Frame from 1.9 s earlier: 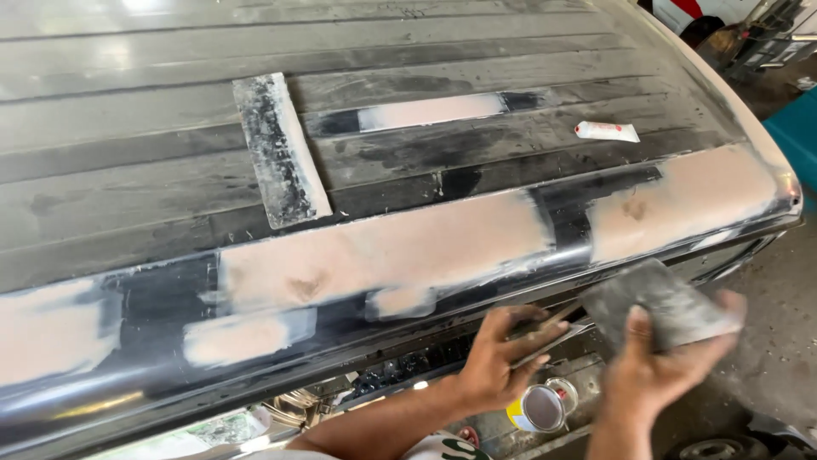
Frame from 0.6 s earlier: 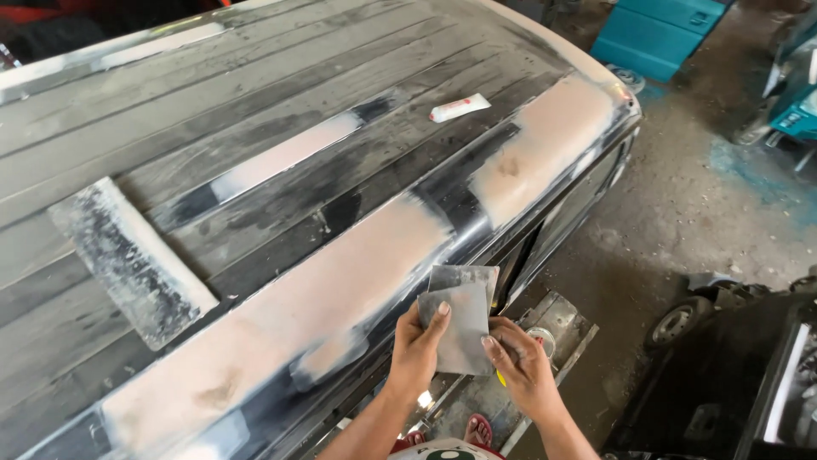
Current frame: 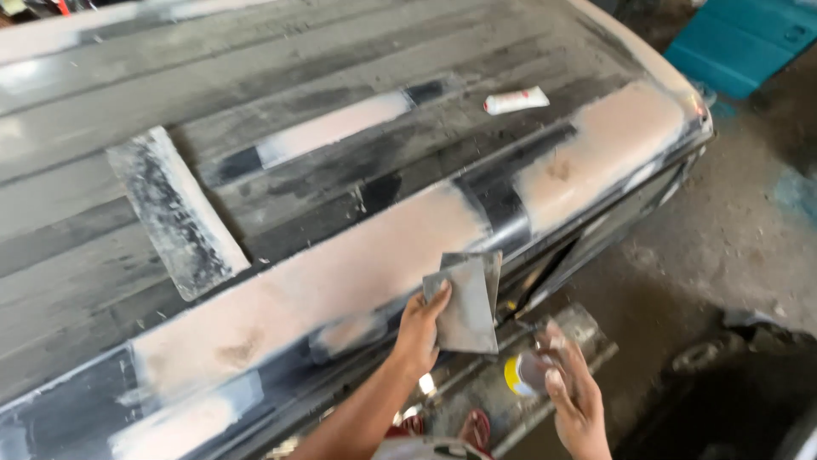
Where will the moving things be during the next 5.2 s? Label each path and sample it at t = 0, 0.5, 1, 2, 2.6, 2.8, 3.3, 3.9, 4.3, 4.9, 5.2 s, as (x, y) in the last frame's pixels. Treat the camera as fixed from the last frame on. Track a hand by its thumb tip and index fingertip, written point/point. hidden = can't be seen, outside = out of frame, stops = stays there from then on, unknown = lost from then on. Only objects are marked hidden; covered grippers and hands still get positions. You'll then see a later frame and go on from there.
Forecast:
thin metal putty spreader: (462, 307) (488, 303) (492, 311) (503, 317) (527, 352) (494, 298) (552, 296) (529, 274) (505, 274) (507, 279) (488, 273)
thin metal putty spreader: (477, 268) (518, 267) (521, 280) (531, 271) (566, 309) (609, 322) (557, 347) (513, 372) (489, 370) (604, 312) (564, 347)
left hand: (446, 279)/(451, 284) (478, 277)/(489, 294) (485, 284)/(491, 302) (490, 287)/(496, 304) (565, 331)/(543, 319) (495, 295)/(504, 266) (544, 329)/(568, 273) (521, 315)/(548, 261) (502, 292)/(521, 251) (497, 266)/(479, 241) (474, 250)/(516, 244)
right hand: (552, 368)/(551, 326) (485, 361)/(514, 300) (490, 359)/(523, 313) (497, 378)/(540, 309) (563, 341)/(555, 297) (602, 323)/(598, 318) (547, 339)/(561, 312) (512, 355)/(529, 334) (497, 359)/(503, 323) (609, 318)/(603, 300) (559, 342)/(548, 323)

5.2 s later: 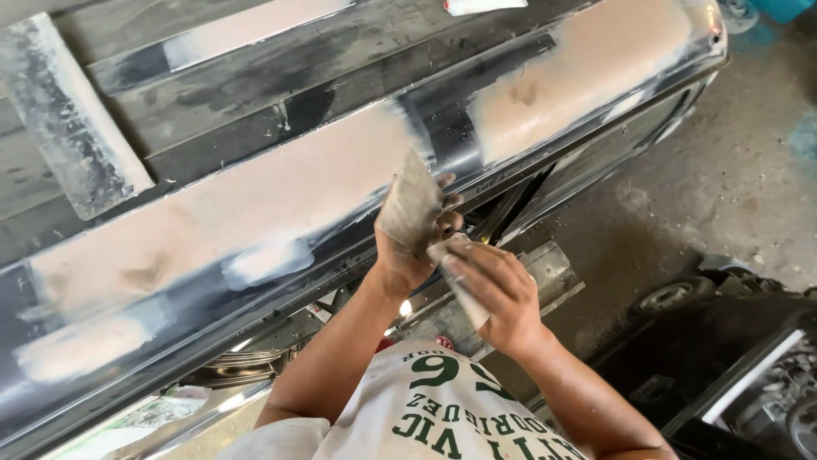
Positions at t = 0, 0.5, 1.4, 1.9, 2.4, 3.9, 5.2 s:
thin metal putty spreader: (411, 204) (467, 253) (435, 203) (484, 233) (440, 217) (497, 200) (458, 211)
thin metal putty spreader: (460, 284) (475, 218) (470, 265) (517, 208) (468, 276) (541, 217) (534, 227)
left hand: (396, 179)/(445, 174) (456, 189)/(481, 192) (420, 233)/(430, 167) (496, 270)/(471, 188) (441, 261)/(454, 177) (491, 212)/(513, 208) (464, 214)/(465, 231)
right hand: (456, 279)/(446, 259) (470, 228)/(465, 202) (471, 282)/(455, 238) (510, 235)/(502, 192) (475, 266)/(473, 224) (536, 224)/(535, 188) (531, 236)/(552, 197)

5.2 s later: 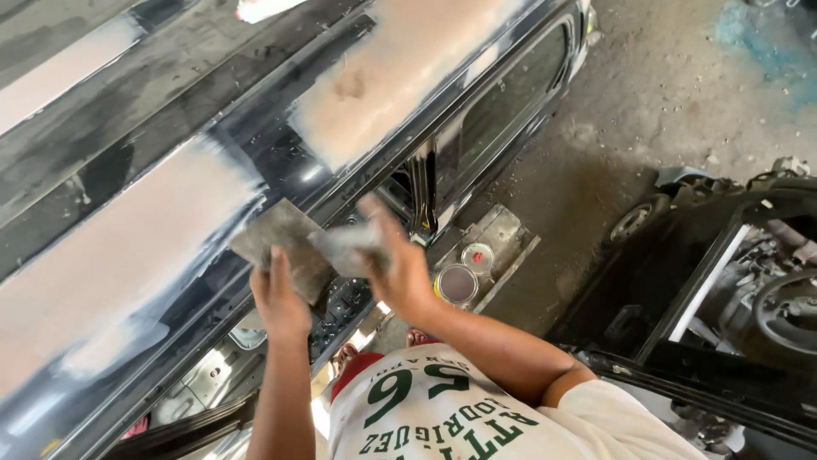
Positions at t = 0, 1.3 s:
thin metal putty spreader: (281, 245) (213, 183)
thin metal putty spreader: (349, 247) (260, 199)
left hand: (282, 250)/(303, 261) (241, 223)/(250, 202)
right hand: (351, 255)/(356, 210) (399, 321)/(402, 316)

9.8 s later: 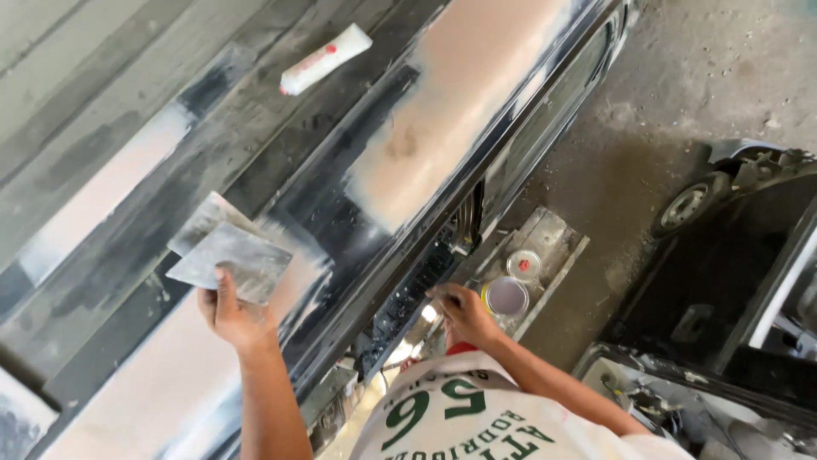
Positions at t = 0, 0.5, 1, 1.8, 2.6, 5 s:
thin metal putty spreader: (211, 220) (330, 353) (419, 352) (338, 433) (286, 398) hidden
thin metal putty spreader: (234, 263) (347, 387) (416, 409) (254, 410) (266, 421) hidden
left hand: (230, 265)/(218, 264) (322, 390)/(324, 373) (395, 412)/(409, 392) (255, 451)/(248, 369) outside outside
right hand: (440, 301)/(426, 291) (338, 357)/(314, 324) (430, 379)/(419, 373) (325, 459)/(334, 418) (289, 392)/(285, 392) unknown

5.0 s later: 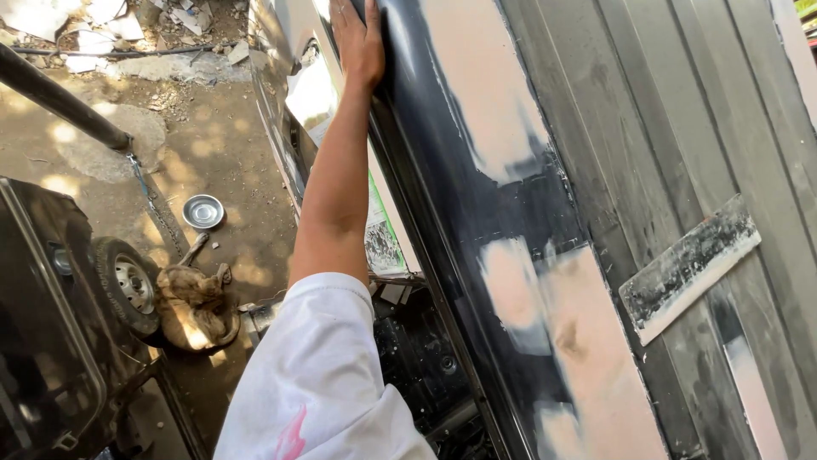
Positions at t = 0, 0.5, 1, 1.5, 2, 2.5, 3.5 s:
thin metal putty spreader: hidden hidden outside (488, 407) (442, 323) (464, 303) hidden
thin metal putty spreader: hidden hidden (529, 423) (465, 361) (412, 277) (426, 272) outside
left hand: (369, 6)/outside (503, 361)/(507, 351) outside (468, 405)/(461, 411) (401, 305)/(421, 296) (443, 303)/(443, 269) outside

